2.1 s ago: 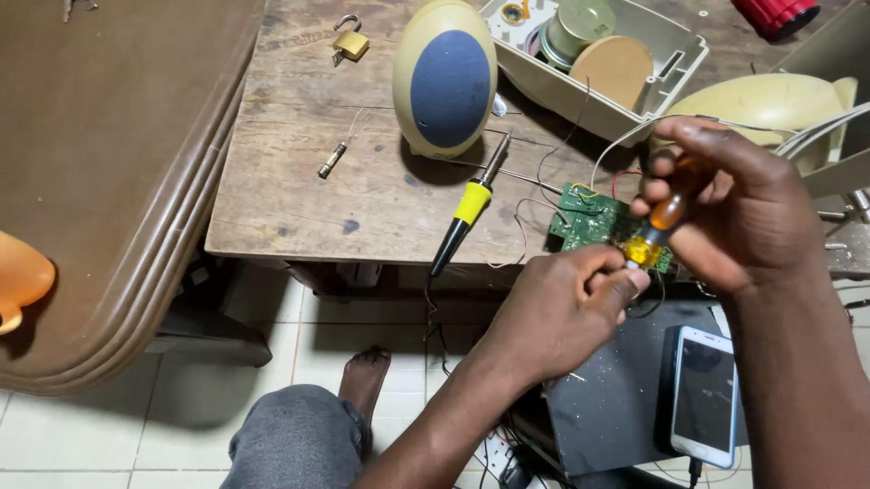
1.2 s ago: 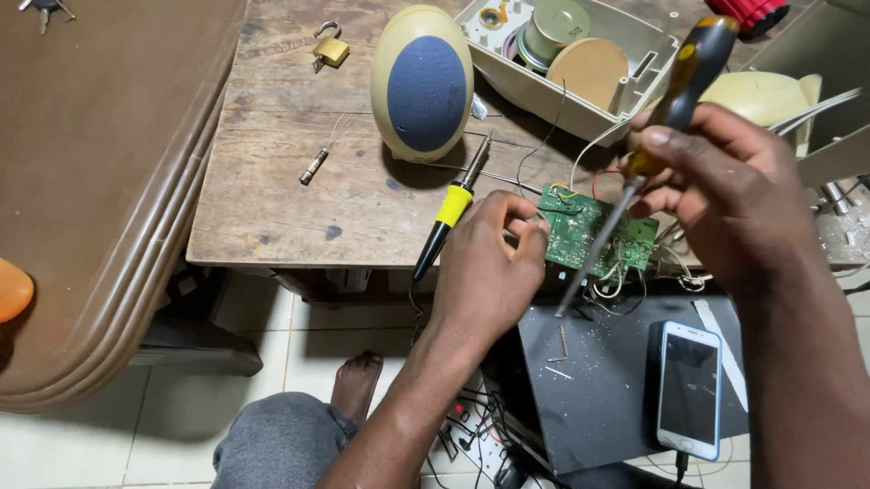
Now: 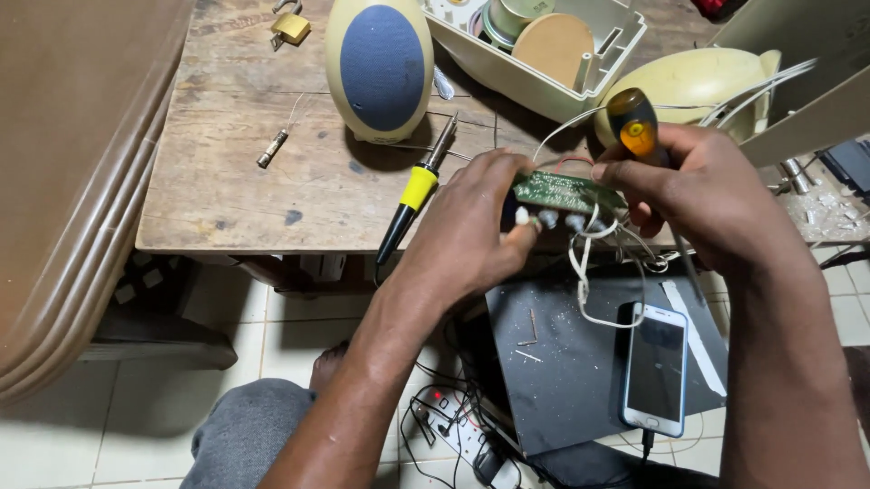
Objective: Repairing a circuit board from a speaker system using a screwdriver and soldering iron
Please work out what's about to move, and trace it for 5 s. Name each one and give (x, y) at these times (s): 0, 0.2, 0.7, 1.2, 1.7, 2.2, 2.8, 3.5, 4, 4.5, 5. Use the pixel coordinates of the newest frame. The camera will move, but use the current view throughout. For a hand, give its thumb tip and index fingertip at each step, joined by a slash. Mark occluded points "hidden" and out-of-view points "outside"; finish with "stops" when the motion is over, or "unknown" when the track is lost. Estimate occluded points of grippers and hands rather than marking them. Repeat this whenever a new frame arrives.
screwdriver with amber and black handle: (652, 170) (663, 160) (703, 172) (712, 165) (679, 163) (634, 161) (645, 158) (688, 156) (712, 144) (677, 171) (668, 204)
green circuit board with wires: (568, 194) (566, 193) (552, 163) (528, 157) (518, 166) (509, 166) (516, 168) (515, 167) (512, 178) (529, 184) (534, 174)
left hand: (532, 226)/(529, 164) (527, 209)/(526, 164) (525, 147)/(509, 156) (484, 126)/(468, 177) (483, 136)/(490, 175) (460, 127)/(469, 163) (480, 123)/(490, 142) (477, 128)/(492, 141) (502, 141)/(487, 170) (508, 152)/(506, 168) (502, 135)/(519, 145)
right hand: (597, 178)/(600, 171) (601, 164)/(609, 163) (652, 123)/(645, 122) (659, 112)/(658, 115) (611, 165)/(610, 162) (584, 182)/(583, 166) (600, 189)/(586, 176) (645, 175)/(646, 169) (669, 175)/(648, 153) (604, 155)/(622, 148) (603, 171)/(596, 169)

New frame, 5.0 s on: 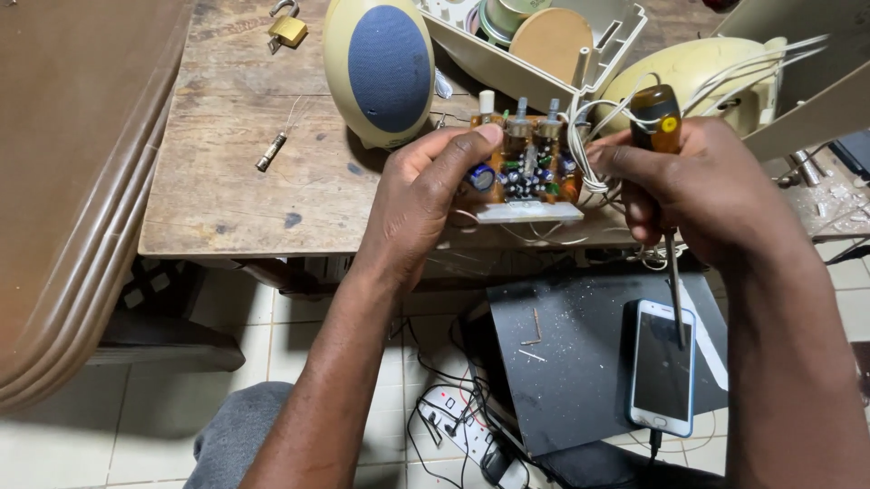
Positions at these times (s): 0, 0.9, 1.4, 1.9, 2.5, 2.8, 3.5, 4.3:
left hand: (491, 130)/(511, 139) (477, 117)/(487, 158) (473, 121)/(483, 167) (476, 121)/(493, 157) (480, 123)/(499, 151) (478, 122)/(497, 154) (480, 121)/(500, 155) (473, 115)/(492, 157)
right hand: (599, 164)/(592, 163) (601, 148)/(621, 146) (600, 144)/(633, 142) (603, 142)/(631, 147) (605, 142)/(629, 145) (605, 142)/(628, 147) (608, 141)/(630, 143) (602, 141)/(621, 147)

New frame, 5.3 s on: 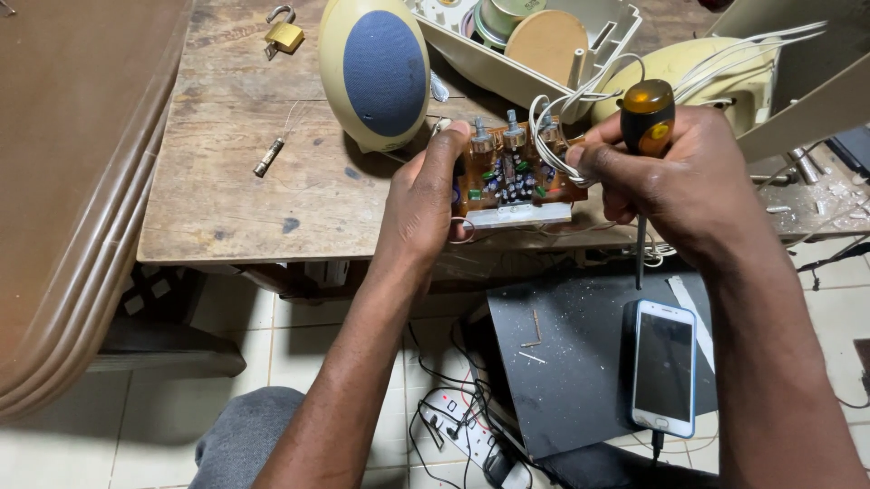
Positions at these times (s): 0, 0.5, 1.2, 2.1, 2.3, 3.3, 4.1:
screwdriver with amber and black handle: (646, 170) (645, 174) (641, 174) (637, 175) (637, 176) (650, 192) (649, 205)
green circuit board with wires: (517, 177) (516, 178) (509, 182) (510, 182) (512, 181) (516, 172) (538, 167)
left hand: (458, 124)/(483, 140) (463, 130)/(474, 131) (457, 132)/(469, 166) (462, 131)/(475, 137) (464, 135)/(475, 138) (481, 172)/(480, 178) (500, 184)/(510, 156)
right hand: (573, 157)/(585, 162) (578, 161)/(586, 163) (578, 171)/(587, 170) (573, 172)/(581, 173) (582, 173)/(583, 173) (576, 140)/(586, 158) (614, 156)/(607, 143)

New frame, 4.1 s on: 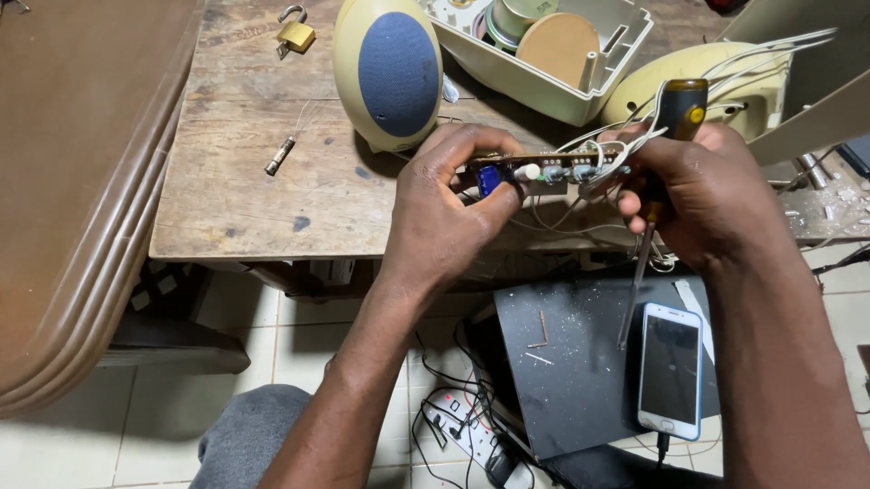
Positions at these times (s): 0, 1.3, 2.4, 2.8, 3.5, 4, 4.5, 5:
screwdriver with amber and black handle: (657, 206) (655, 202) (650, 198) (658, 185) (726, 235) (637, 205) (585, 154) (650, 170)
green circuit board with wires: (546, 167) (550, 145) (556, 151) (555, 152) (536, 142) (528, 142) stops
left hand: (509, 184)/(520, 156) (494, 177)/(478, 112) (496, 164)/(504, 101) (494, 170)/(505, 103) (484, 165)/(483, 109) (482, 161)/(478, 109) (478, 161)/(479, 109) (472, 165)/(477, 110)
right hand: (622, 158)/(615, 145) (622, 137)/(611, 108) (613, 134)/(616, 103) (614, 133)/(613, 97) (655, 175)/(677, 123) (666, 107)/(685, 145) (660, 85)/(634, 111) (704, 57)/(689, 94)

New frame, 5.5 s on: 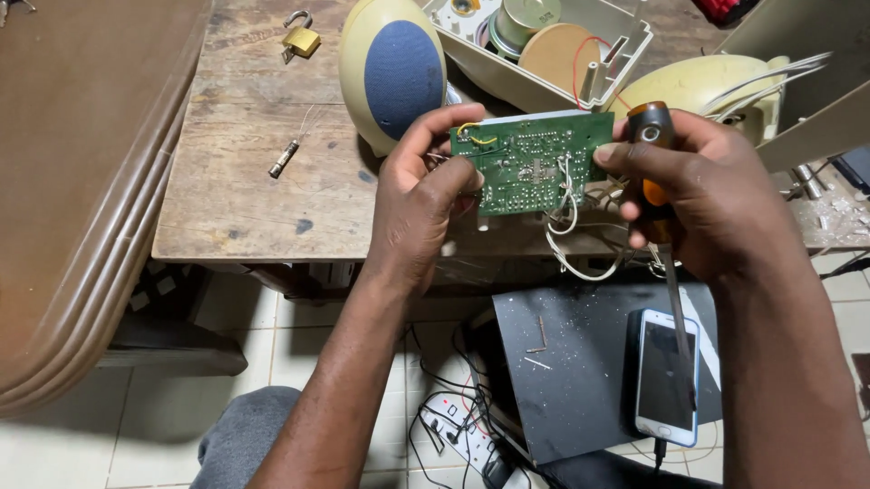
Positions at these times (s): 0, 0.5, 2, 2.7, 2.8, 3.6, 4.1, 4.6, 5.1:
screwdriver with amber and black handle: (662, 238) (663, 237) (608, 195) (609, 109) (617, 128) (662, 212) (658, 242) (648, 245) (650, 246)
left hand: (472, 172)/(482, 116) (493, 165)/(486, 118) (490, 162)/(481, 119) (486, 161)/(477, 118) (488, 163)/(480, 118) (485, 163)/(477, 120) (490, 164)/(484, 123) stops
right hand: (597, 161)/(614, 139) (595, 164)/(614, 146) (674, 75)/(664, 133) (724, 93)/(698, 103) (739, 79)/(707, 115) (699, 78)/(674, 142) (665, 93)/(664, 139) (602, 155)/(627, 147) (602, 157)/(623, 150)

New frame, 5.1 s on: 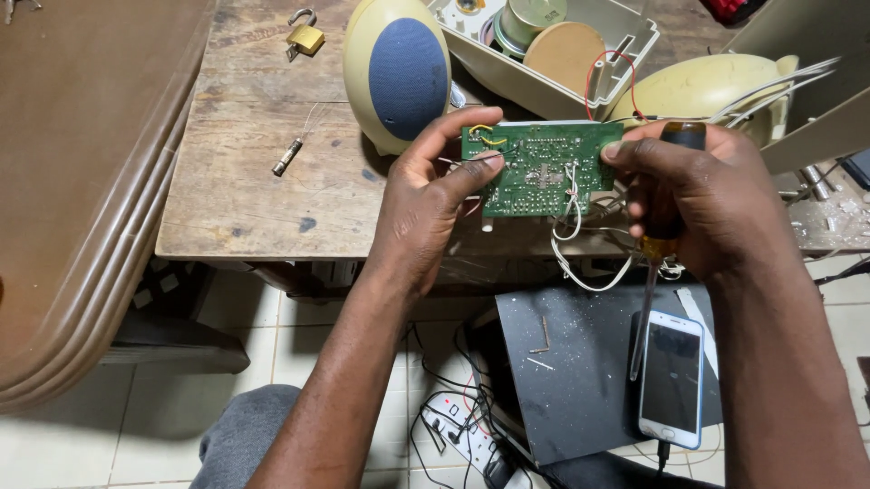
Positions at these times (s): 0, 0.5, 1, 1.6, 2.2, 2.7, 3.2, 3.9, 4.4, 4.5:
green circuit board with wires: (541, 168) (542, 169) (547, 164) (543, 169) (548, 168) (547, 169) (548, 169) (557, 165) stops
left hand: (499, 166)/(498, 119) (499, 165)/(499, 119) (501, 158)/(505, 112) (501, 164)/(502, 122) (503, 171)/(505, 116) (494, 138)/(503, 118) (482, 126)/(498, 118) (467, 128)/(463, 148) stops
right hand: (610, 157)/(631, 149) (606, 160)/(635, 145) (615, 156)/(641, 139) (611, 155)/(636, 147) (616, 153)/(640, 145) (613, 155)/(642, 147) (614, 155)/(646, 149) (621, 154)/(649, 141) (628, 158)/(652, 141) (629, 155)/(651, 141)

